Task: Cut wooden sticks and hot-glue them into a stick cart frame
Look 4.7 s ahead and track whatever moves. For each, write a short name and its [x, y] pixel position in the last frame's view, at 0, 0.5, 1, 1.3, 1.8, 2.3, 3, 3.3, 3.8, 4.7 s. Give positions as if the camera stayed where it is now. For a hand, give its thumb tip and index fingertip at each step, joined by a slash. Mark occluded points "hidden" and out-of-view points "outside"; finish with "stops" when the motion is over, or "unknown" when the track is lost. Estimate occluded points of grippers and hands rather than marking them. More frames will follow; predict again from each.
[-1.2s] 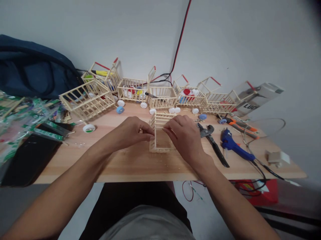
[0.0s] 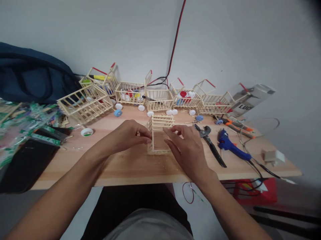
left hand: [149, 140]/[152, 142] [148, 141]/[152, 142] [148, 141]/[152, 141] [148, 141]/[152, 142] [148, 141]/[152, 142] [149, 140]/[152, 143] [135, 124]/[138, 125] [131, 126]/[133, 128] [125, 125]/[129, 126] [161, 136]/[158, 144]
right hand: [168, 138]/[164, 131] [164, 140]/[161, 135] [162, 129]/[163, 131] [163, 128]/[163, 131] [170, 129]/[168, 126] [175, 140]/[168, 130] [169, 140]/[163, 131] [168, 141]/[163, 131] [185, 141]/[179, 134] [205, 148]/[199, 141]

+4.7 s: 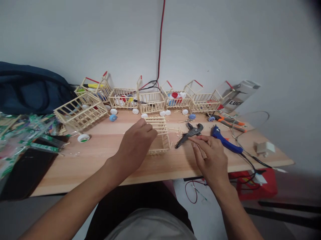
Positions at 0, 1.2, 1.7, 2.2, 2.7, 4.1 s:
blue hot glue gun: [221, 137] [220, 139] [219, 136] [245, 119] [185, 125] [182, 131]
short wooden stick: hidden [153, 116] [125, 107] [132, 99] [139, 118] [145, 123]
left hand: [152, 136]/[150, 144] [146, 121]/[147, 122] [132, 112]/[128, 113] [137, 106]/[136, 109] [140, 117]/[143, 121] [146, 124]/[149, 127]
right hand: [195, 144]/[190, 139] [223, 143]/[227, 137] [223, 143]/[225, 138] [229, 123]/[223, 122] [180, 131]/[173, 134] [171, 138]/[169, 142]

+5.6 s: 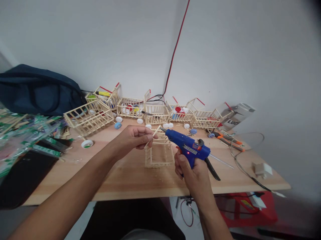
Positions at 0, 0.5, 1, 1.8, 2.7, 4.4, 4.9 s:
blue hot glue gun: [190, 148] [190, 148] [190, 148] [190, 148] [192, 151] [179, 156] [179, 156]
short wooden stick: [153, 135] [153, 135] [153, 135] [153, 136] [147, 129] stops
left hand: [155, 136]/[156, 139] [155, 137]/[156, 140] [155, 137]/[156, 140] [156, 137]/[156, 140] [149, 129]/[147, 132] stops
right hand: [177, 154]/[176, 158] [179, 155]/[175, 158] [179, 155]/[175, 157] [178, 155]/[175, 159] [181, 157]/[176, 162] [169, 164]/[167, 166] [170, 164]/[169, 171]

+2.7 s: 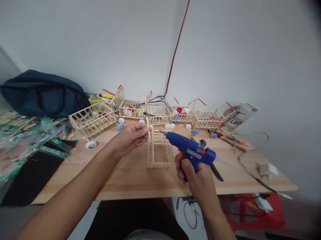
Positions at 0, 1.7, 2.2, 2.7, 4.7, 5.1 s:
blue hot glue gun: [194, 151] [181, 156] [181, 157] [182, 156] hidden [201, 153]
right hand: [182, 157]/[178, 162] [171, 164]/[169, 167] [172, 164]/[171, 171] [173, 163]/[171, 169] unknown

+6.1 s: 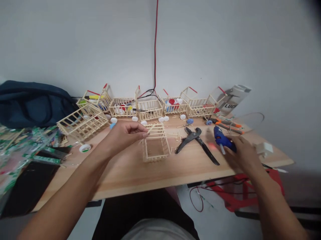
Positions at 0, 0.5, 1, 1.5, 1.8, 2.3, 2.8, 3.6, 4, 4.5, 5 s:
blue hot glue gun: [222, 139] [216, 140] stops
short wooden stick: [148, 132] [160, 138] [162, 138] [163, 138] [163, 138] [162, 139] [162, 139] [162, 139] [162, 139] [159, 139] [154, 141]
left hand: [149, 135]/[147, 135] [155, 138]/[157, 143] [157, 139]/[158, 143] [159, 140]/[158, 144] [159, 140]/[157, 144] [158, 140]/[156, 145] [158, 140]/[155, 145] [155, 140]/[155, 145] [156, 140]/[154, 145] [151, 127]/[151, 130] [134, 133]/[135, 137]
right hand: [224, 145]/[223, 138] [217, 144]/[216, 138] [216, 143]/[216, 136] [191, 143]/[186, 145] [177, 144]/[176, 147] [172, 148]/[173, 151] [171, 149]/[173, 152] [171, 150]/[173, 153] [170, 149]/[173, 153] [175, 145]/[175, 148] [158, 140]/[158, 140]

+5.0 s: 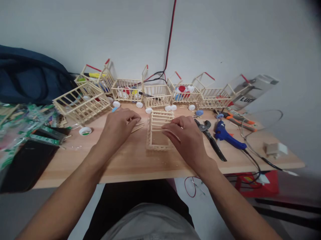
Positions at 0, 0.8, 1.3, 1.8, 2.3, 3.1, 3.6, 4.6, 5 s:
short wooden stick: [160, 130] [157, 130] [159, 129] [159, 129] [159, 129] [159, 129] [159, 129] [168, 129] [169, 129]
left hand: [138, 120]/[139, 124] [146, 137]/[150, 137] [146, 137]/[148, 137] [146, 126]/[145, 126] [143, 123]/[143, 123] [143, 121]/[142, 122] [142, 121]/[141, 122] [166, 130]/[162, 135] [168, 129]/[164, 134]
right hand: [165, 130]/[164, 129] [162, 129]/[163, 131] [166, 128]/[165, 126] [180, 131]/[174, 127] [167, 137]/[162, 132] [168, 138]/[160, 135] [167, 138]/[158, 135] [188, 121]/[182, 118] [180, 141]/[176, 138]

